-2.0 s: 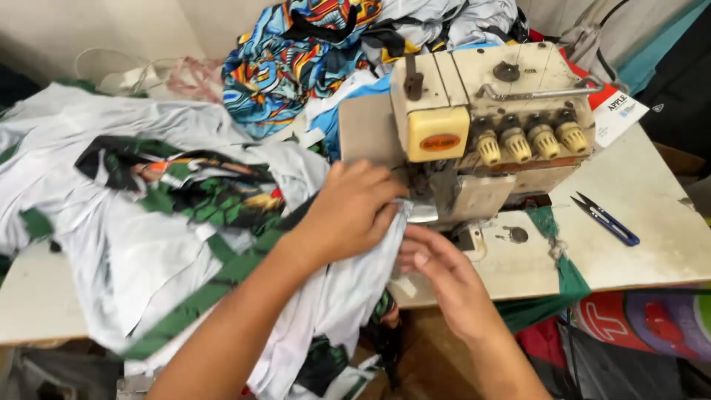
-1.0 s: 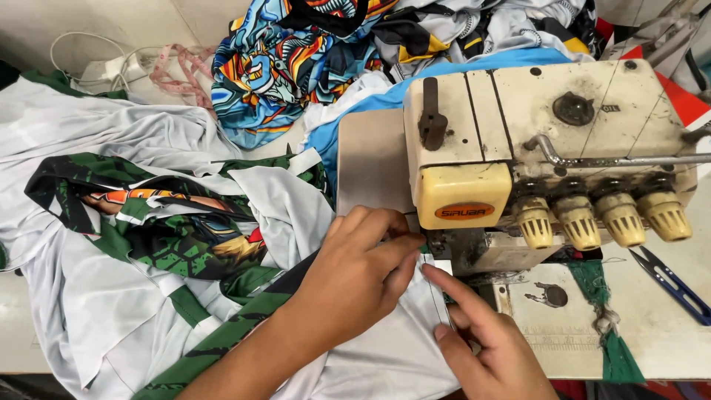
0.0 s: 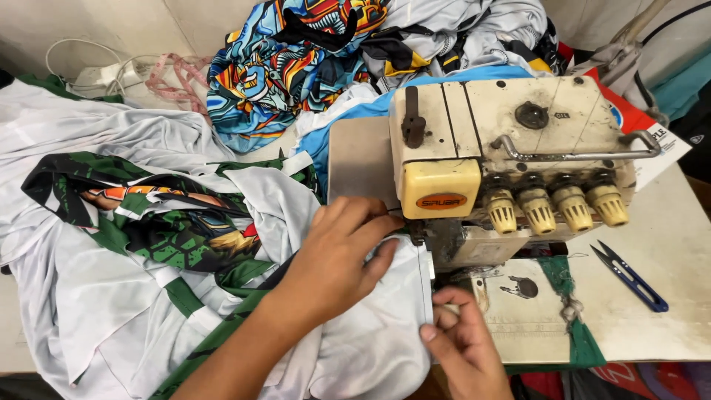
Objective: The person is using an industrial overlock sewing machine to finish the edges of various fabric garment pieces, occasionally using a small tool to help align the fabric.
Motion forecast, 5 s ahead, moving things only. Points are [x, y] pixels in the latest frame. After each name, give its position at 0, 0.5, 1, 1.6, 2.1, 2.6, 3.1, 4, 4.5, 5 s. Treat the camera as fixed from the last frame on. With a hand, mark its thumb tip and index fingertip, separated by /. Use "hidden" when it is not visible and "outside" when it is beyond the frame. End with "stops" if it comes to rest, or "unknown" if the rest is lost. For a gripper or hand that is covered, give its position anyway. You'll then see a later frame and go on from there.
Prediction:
white jersey with green and black print: [306, 306] [314, 311] [326, 302] [325, 290] [349, 306] [269, 193] [273, 168] [274, 173] [269, 168] [264, 168]
left hand: [395, 243]/[400, 223] [401, 276]/[403, 261] [385, 200]/[386, 189] outside outside [377, 274]/[383, 272] [378, 238]/[388, 208] [419, 300]/[416, 282] [396, 268]/[397, 250] [369, 196]/[377, 170]
right hand: [424, 330]/[431, 300] [433, 369]/[421, 372] [426, 319]/[418, 332] [440, 346]/[426, 341] [464, 332]/[463, 324] outside/[399, 391] [418, 364]/[395, 349] [417, 338]/[401, 343] [420, 337]/[397, 349] [417, 303]/[395, 302]

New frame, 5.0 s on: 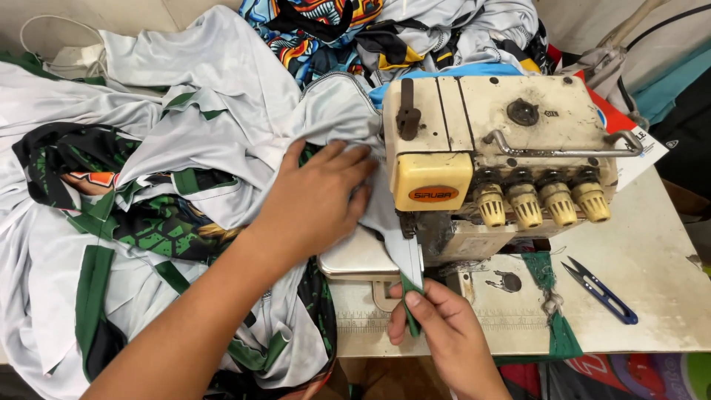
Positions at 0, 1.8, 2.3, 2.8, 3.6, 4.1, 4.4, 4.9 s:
white jersey with green and black print: [261, 156] outside [2, 320] [128, 318] [143, 242] [196, 239] [194, 242] [175, 251]
right hand: [411, 294]/[389, 293] [235, 233]/[228, 211] [109, 211]/[116, 134] [321, 317]/[290, 279] outside outside outside/[441, 392] [304, 360]/[309, 333]

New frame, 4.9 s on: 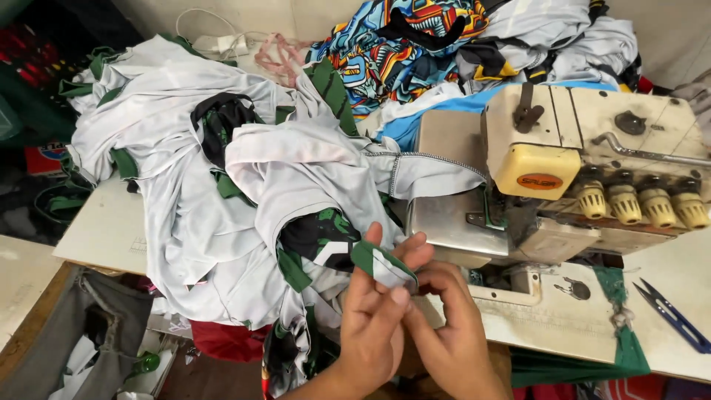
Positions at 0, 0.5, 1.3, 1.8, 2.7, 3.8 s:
white jersey with green and black print: [322, 194] [336, 190] [334, 182] [337, 181] [336, 195] [339, 196]
left hand: [397, 293]/[379, 231] [424, 248]/[436, 246] [443, 178]/[461, 148] [473, 167]/[477, 147] [478, 288]/[478, 276] [483, 214]/[482, 182]
right hand: [405, 303]/[409, 284] [456, 339]/[447, 338] [483, 294]/[466, 262] [510, 299]/[493, 243] [484, 324]/[471, 308] [484, 327]/[466, 311]

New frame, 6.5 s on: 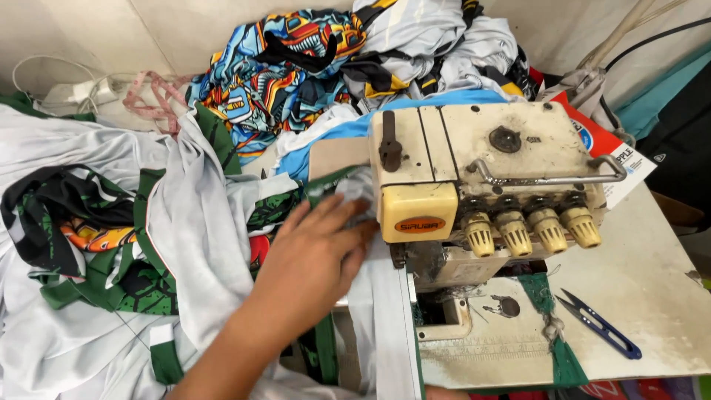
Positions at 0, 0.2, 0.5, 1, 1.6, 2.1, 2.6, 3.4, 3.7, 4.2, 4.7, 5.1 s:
white jersey with green and black print: [228, 250] [231, 252] [249, 261] [243, 264] [253, 253] [249, 236] [235, 263] [254, 280] [256, 294] [259, 284] [270, 272] [275, 266]
left hand: [363, 246]/[376, 230] [355, 208]/[369, 194] [343, 165]/[360, 155] [366, 285]/[365, 249] [334, 177]/[337, 155] [332, 234]/[337, 202] [321, 342]/[337, 328] outside [298, 355]/[288, 378] [263, 315]/[288, 275] [377, 304]/[386, 285] [388, 289]/[385, 277]

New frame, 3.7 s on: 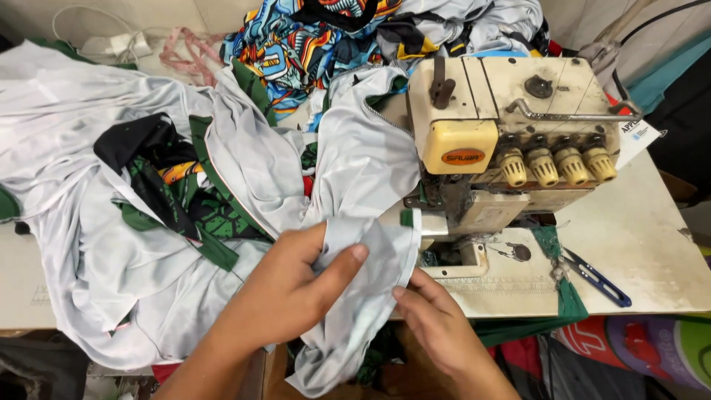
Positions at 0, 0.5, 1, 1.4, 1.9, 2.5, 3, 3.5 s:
white jersey with green and black print: [311, 211] [311, 206] [318, 198] [324, 192] [321, 190] [323, 189] [322, 190] [329, 212]
left hand: [361, 247]/[350, 268] [322, 225]/[345, 190] [417, 223]/[424, 209] [425, 212]/[423, 202] [429, 215]/[422, 211] [422, 212]/[422, 200] [400, 207]/[399, 181] [363, 289]/[348, 257]
right hand: [396, 289]/[382, 263] [401, 273]/[391, 284] [417, 293]/[425, 258] [429, 275]/[430, 232] [437, 269]/[437, 225] [443, 266]/[439, 223] [439, 293]/[432, 268] [437, 295]/[422, 287]

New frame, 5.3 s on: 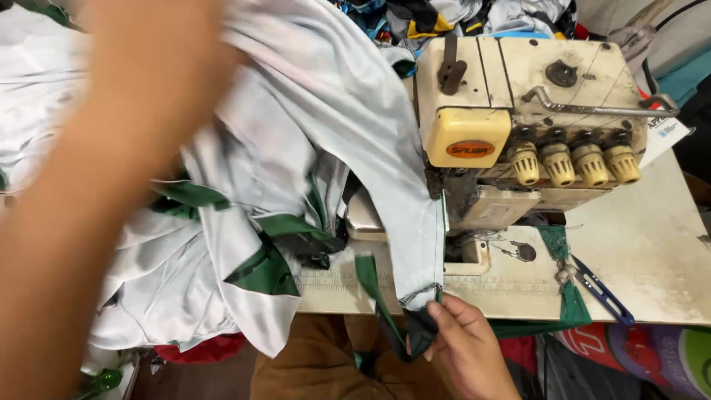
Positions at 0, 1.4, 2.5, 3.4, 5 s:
white jersey with green and black print: [300, 144] [318, 154] [304, 165] [300, 203] [328, 305]
left hand: [234, 66]/[276, 16] [403, 235]/[436, 212] [295, 181]/[301, 161] unknown
right hand: [431, 305]/[412, 306] [441, 286]/[414, 295] [430, 254]/[423, 267] [440, 244]/[431, 253] unknown

